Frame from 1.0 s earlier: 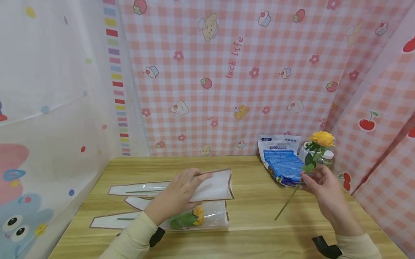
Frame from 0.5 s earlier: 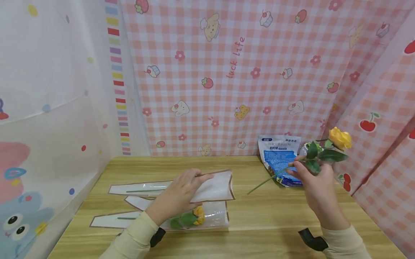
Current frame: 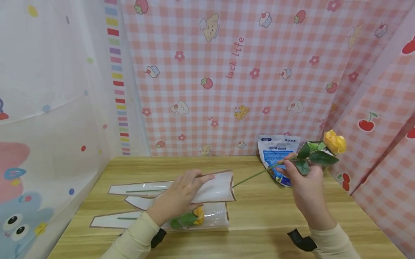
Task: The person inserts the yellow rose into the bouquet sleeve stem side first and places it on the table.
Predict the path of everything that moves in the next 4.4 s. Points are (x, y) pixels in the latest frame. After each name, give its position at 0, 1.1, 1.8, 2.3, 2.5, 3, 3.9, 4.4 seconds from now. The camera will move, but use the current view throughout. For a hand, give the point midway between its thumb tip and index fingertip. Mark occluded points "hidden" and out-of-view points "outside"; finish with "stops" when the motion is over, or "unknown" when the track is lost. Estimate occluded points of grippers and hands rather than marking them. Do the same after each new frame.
yellow rose with green stem: (310, 157) (261, 167) (256, 158) (250, 154) (245, 158) (240, 163) (234, 166) (226, 172)
clear and white bouquet sleeve: (192, 191) (197, 192) (199, 190) (199, 190) (197, 190) (194, 186) (190, 185) (182, 181)
left hand: (208, 189) (212, 188) (211, 184) (211, 184) (209, 183) (206, 179) (202, 178) (198, 173)
right hand: (283, 155) (243, 165) (245, 155) (256, 152) (252, 152) (260, 153) (252, 155) (245, 165)

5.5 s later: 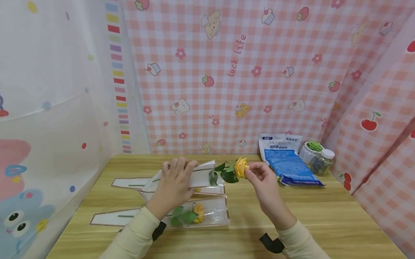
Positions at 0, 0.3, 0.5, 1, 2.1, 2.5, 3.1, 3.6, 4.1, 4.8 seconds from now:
yellow rose with green stem: (224, 170) (216, 174) (212, 176) (204, 177) (191, 177) (187, 178) (174, 180) (194, 178) (203, 167) (193, 155)
clear and white bouquet sleeve: (178, 178) (176, 178) (176, 178) (175, 178) (167, 176) (161, 174) (159, 172) (169, 178) (185, 166) (180, 154)
left hand: (195, 175) (193, 173) (193, 172) (194, 172) (199, 172) (200, 173) (204, 173) (196, 170) (171, 164) (138, 152)
right hand: (243, 168) (236, 172) (233, 174) (225, 174) (216, 178) (213, 175) (209, 177) (220, 168) (234, 154) (223, 148)

